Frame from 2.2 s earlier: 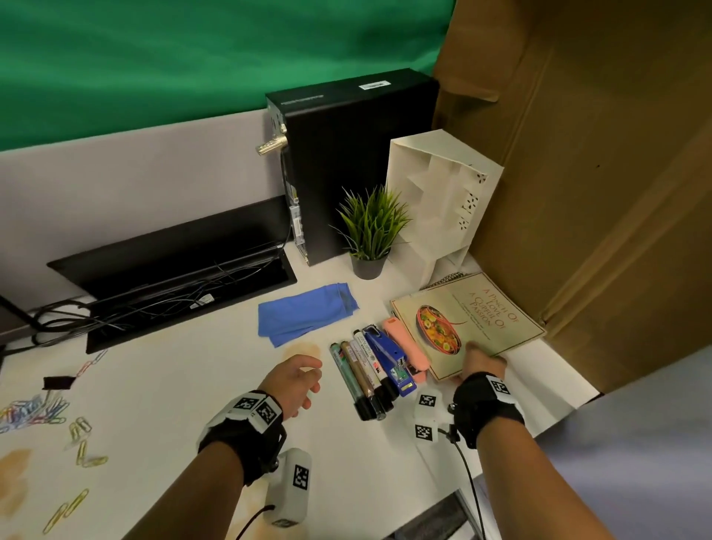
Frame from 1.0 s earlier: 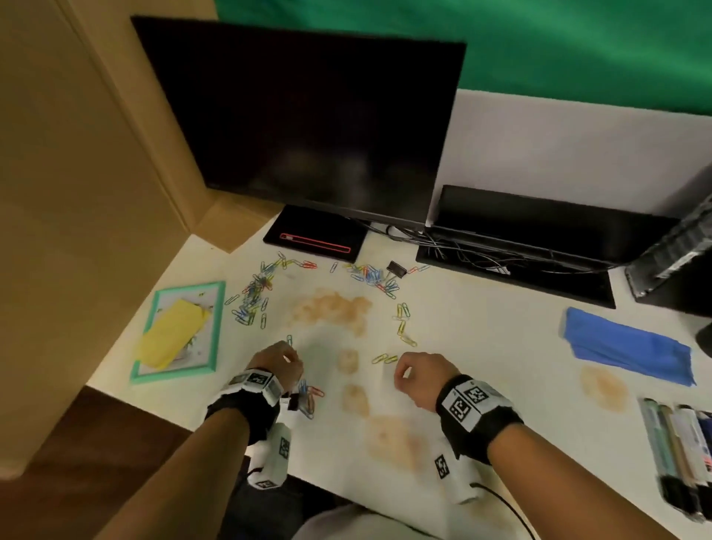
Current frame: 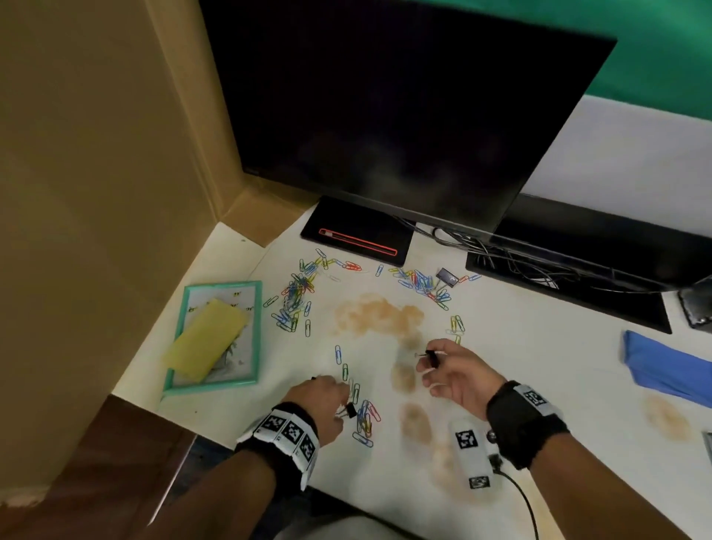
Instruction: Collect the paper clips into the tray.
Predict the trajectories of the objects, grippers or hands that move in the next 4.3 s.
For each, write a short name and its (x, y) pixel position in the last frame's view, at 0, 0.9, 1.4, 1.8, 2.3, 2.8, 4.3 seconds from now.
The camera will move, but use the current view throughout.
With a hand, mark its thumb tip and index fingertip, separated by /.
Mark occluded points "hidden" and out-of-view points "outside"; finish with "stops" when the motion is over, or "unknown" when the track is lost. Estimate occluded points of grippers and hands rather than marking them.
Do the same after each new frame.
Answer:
black binder clip: (337, 402) (331, 382) (323, 389) (324, 389) (568, 423) hidden hidden
black binder clip: (432, 359) (492, 355) (527, 352) hidden hidden hidden hidden
black binder clip: (446, 276) (485, 307) (516, 331) (565, 454) outside hidden outside
left hand: (340, 413)/(345, 396) (326, 392)/(331, 379) (324, 400)/(321, 368) (320, 395)/(315, 378) (500, 370)/(507, 385) outside (652, 513)/(630, 488)
right hand: (435, 370)/(427, 353) (455, 290)/(446, 274) (521, 341)/(510, 328) (559, 408)/(561, 438) outside outside (706, 507)/(689, 502)

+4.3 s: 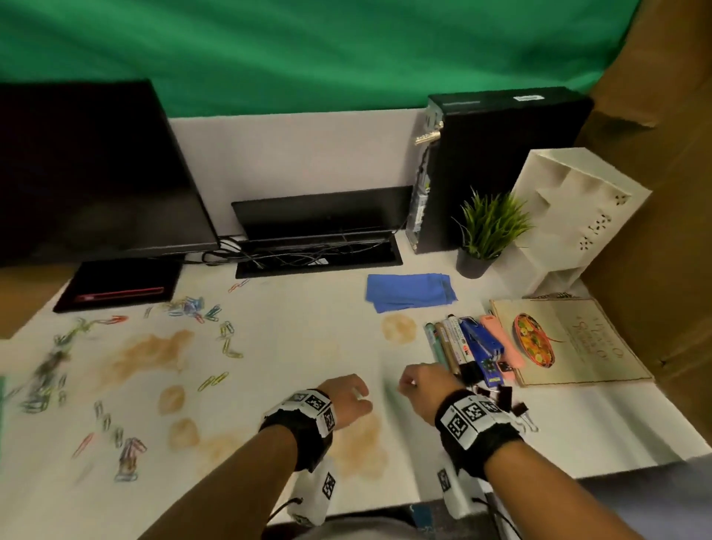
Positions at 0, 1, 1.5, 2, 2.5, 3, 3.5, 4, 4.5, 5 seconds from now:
teal-framed flower picture tray: outside outside outside outside outside outside (265, 323) (573, 375) (593, 429) (588, 435)
yellow pad: hidden outside outside outside outside outside (176, 339) (395, 340) (533, 376) (574, 387)
left hand: (371, 405)/(366, 394) outside outside outside outside outside (204, 344)/(181, 339) (406, 350)/(385, 340) (535, 392)/(515, 376) (574, 411)/(547, 386)
right hand: (402, 380)/(401, 382) (62, 442)/(84, 435) (6, 444)/(27, 437) outside outside (9, 412)/(16, 396) (265, 349)/(268, 326) (571, 403)/(589, 391) (601, 447)/(625, 454) (602, 452)/(614, 476)

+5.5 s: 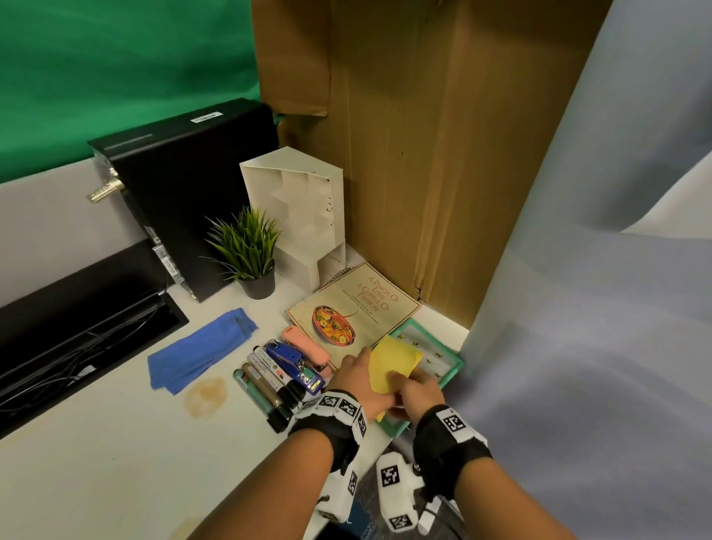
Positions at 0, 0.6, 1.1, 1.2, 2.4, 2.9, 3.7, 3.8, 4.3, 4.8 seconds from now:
yellow pad: (392, 364) (387, 370) (372, 384) (372, 384) hidden hidden hidden hidden hidden hidden
left hand: (394, 392)/(367, 346) (293, 424)/(292, 423) outside outside outside outside outside outside outside outside
right hand: (389, 374)/(388, 372) (384, 368)/(400, 365) (163, 484)/(170, 491) (133, 523)/(132, 531) outside outside outside outside outside outside

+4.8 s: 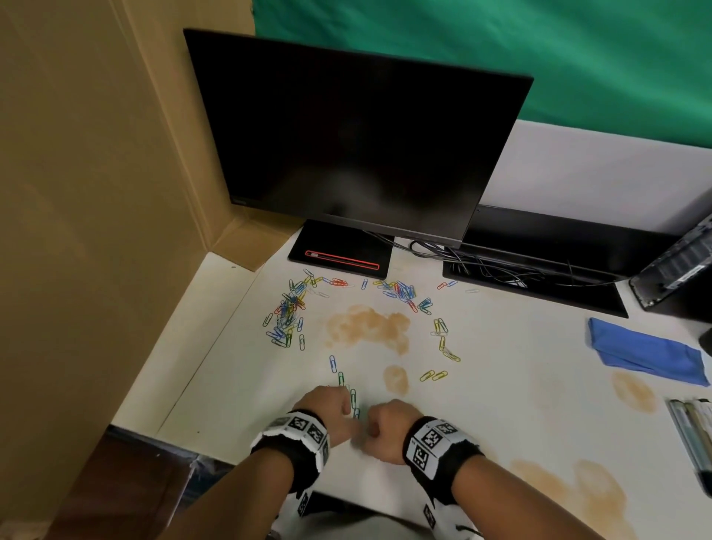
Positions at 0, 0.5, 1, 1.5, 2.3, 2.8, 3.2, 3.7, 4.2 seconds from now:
few green and blue paper clips: (342, 380) (342, 380) (342, 380) (342, 380) (336, 378) (338, 378) (340, 382) (333, 372) (332, 366)
left hand: (357, 421)/(349, 413) (339, 415)/(334, 415) (324, 390)/(320, 388) (318, 393)/(311, 397) (325, 375)/(308, 375) (325, 379)/(336, 383) (341, 383)/(345, 379) (330, 370)/(323, 370) (332, 371)/(325, 369)
right hand: (361, 437)/(376, 442) (354, 390)/(358, 381) (359, 383)/(360, 387) (329, 399)/(339, 400) (344, 392)/(351, 398) (345, 404)/(349, 398) (383, 380)/(383, 375) (459, 366)/(441, 366) (443, 381)/(448, 383)

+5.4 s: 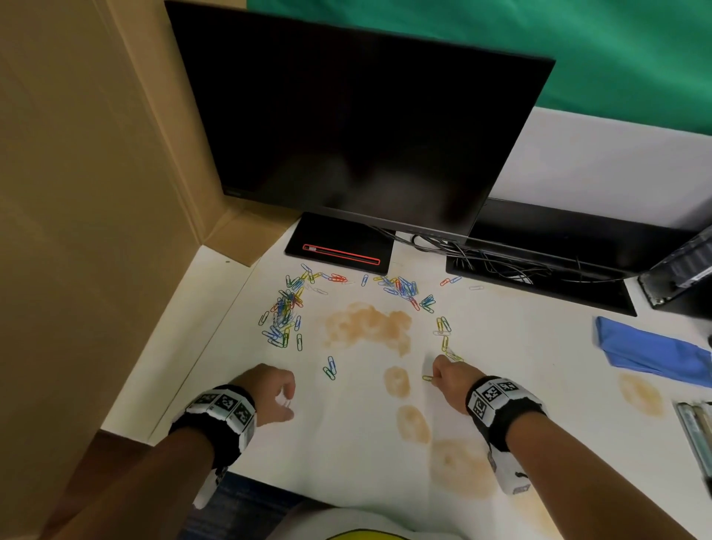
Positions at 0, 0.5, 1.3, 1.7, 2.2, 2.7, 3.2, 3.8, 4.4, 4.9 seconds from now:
small bunch of colored paper clips: hidden (484, 383) (475, 378) hidden hidden hidden hidden hidden hidden outside
few green and blue paper clips: (329, 369) (329, 369) (329, 369) (326, 378) (315, 361) (337, 366) hidden hidden hidden hidden
left hand: (295, 410)/(291, 395) (284, 408)/(278, 407) (319, 364)/(322, 358) (323, 379)/(323, 375) (321, 347)/(323, 349) (339, 370)/(325, 370) (452, 345)/(441, 358) (693, 494)/(698, 498) outside outside
right hand: (435, 376)/(438, 376) (481, 374)/(487, 368) (474, 366)/(474, 368) (464, 363)/(468, 363) (462, 357)/(462, 364) (494, 367)/(498, 390) (614, 434)/(615, 463) outside outside outside

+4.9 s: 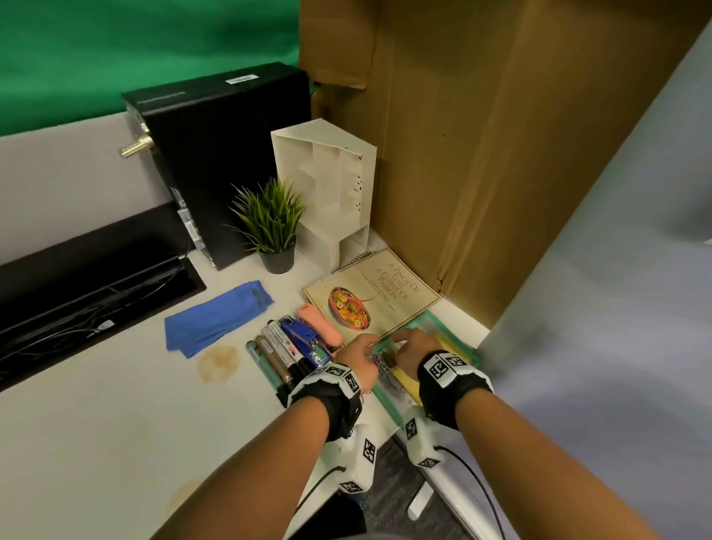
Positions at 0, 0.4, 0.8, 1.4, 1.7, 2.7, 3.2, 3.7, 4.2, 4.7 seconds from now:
small bunch of colored paper clips: (386, 359) (420, 337) (420, 337) hidden hidden hidden hidden hidden hidden hidden
left hand: (367, 366)/(378, 340) (302, 403)/(304, 407) outside outside outside outside outside outside outside outside
right hand: (401, 354)/(390, 338) (326, 348)/(331, 357) (105, 495)/(132, 495) outside outside outside outside outside outside outside

